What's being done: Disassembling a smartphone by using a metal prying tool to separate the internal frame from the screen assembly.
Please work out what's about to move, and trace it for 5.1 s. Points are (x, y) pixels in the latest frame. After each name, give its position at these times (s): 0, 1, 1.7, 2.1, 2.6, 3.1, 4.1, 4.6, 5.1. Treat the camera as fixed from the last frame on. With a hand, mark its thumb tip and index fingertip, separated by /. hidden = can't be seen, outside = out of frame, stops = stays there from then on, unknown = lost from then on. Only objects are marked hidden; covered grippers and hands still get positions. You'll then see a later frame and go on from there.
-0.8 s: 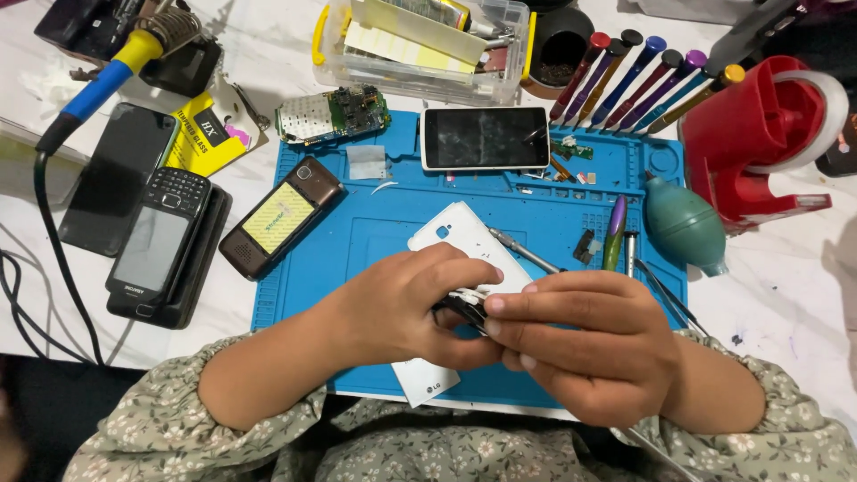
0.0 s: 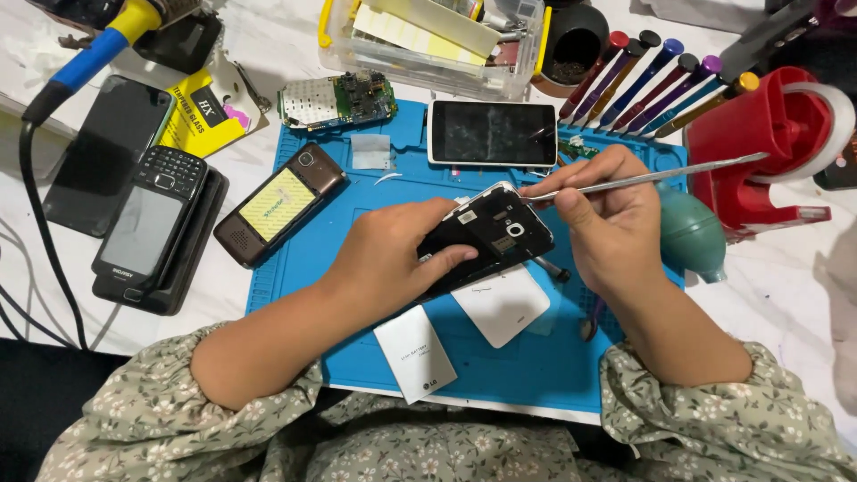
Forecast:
opened black smartphone with white rim: (479, 238) (469, 251) (473, 252) (480, 266) (470, 275) (469, 277) (419, 228) (407, 221) (402, 222)
long metal prying tool: (645, 178) (660, 198) (661, 205) (655, 319) (611, 356) (615, 387) (572, 293) (558, 322) (533, 303)
left hand: (469, 253)/(461, 219) (462, 230)/(451, 243) (473, 253)/(457, 234) (514, 329)/(491, 230) (511, 326)/(492, 261) (504, 328)/(493, 260) (416, 230)/(380, 170) (413, 196)/(358, 158) (411, 199)/(364, 158)
right hand: (561, 194)/(576, 185) (557, 209)/(576, 205) (555, 218)/(573, 214) (527, 271)/(553, 264) (504, 288)/(530, 290) (517, 306)/(537, 306) (513, 272)/(528, 268) (489, 297)/(498, 290) (462, 289)/(466, 283)

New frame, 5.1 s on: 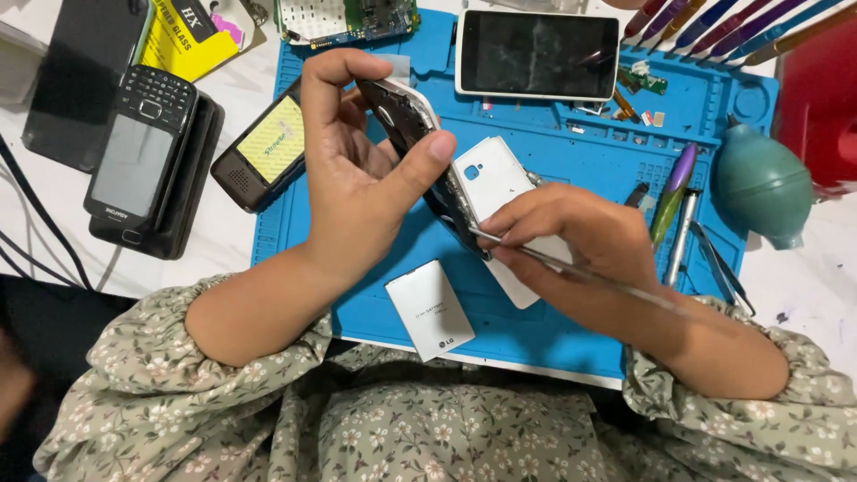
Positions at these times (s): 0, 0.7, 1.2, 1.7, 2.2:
opened black smartphone with white rim: (428, 167) (434, 163) (443, 177) (464, 208) (487, 230)
long metal prying tool: (583, 273) (576, 315) (602, 329) (626, 311) (608, 344)
left hand: (442, 138)/(382, 79) (426, 150)/(398, 82) (439, 162)/(407, 101) (458, 184)/(428, 137) (476, 187)/(457, 147)
right hand: (496, 251)/(502, 244) (492, 256)/(496, 256) (516, 287)/(522, 282) (525, 275)/(557, 267) (518, 298)/(535, 269)

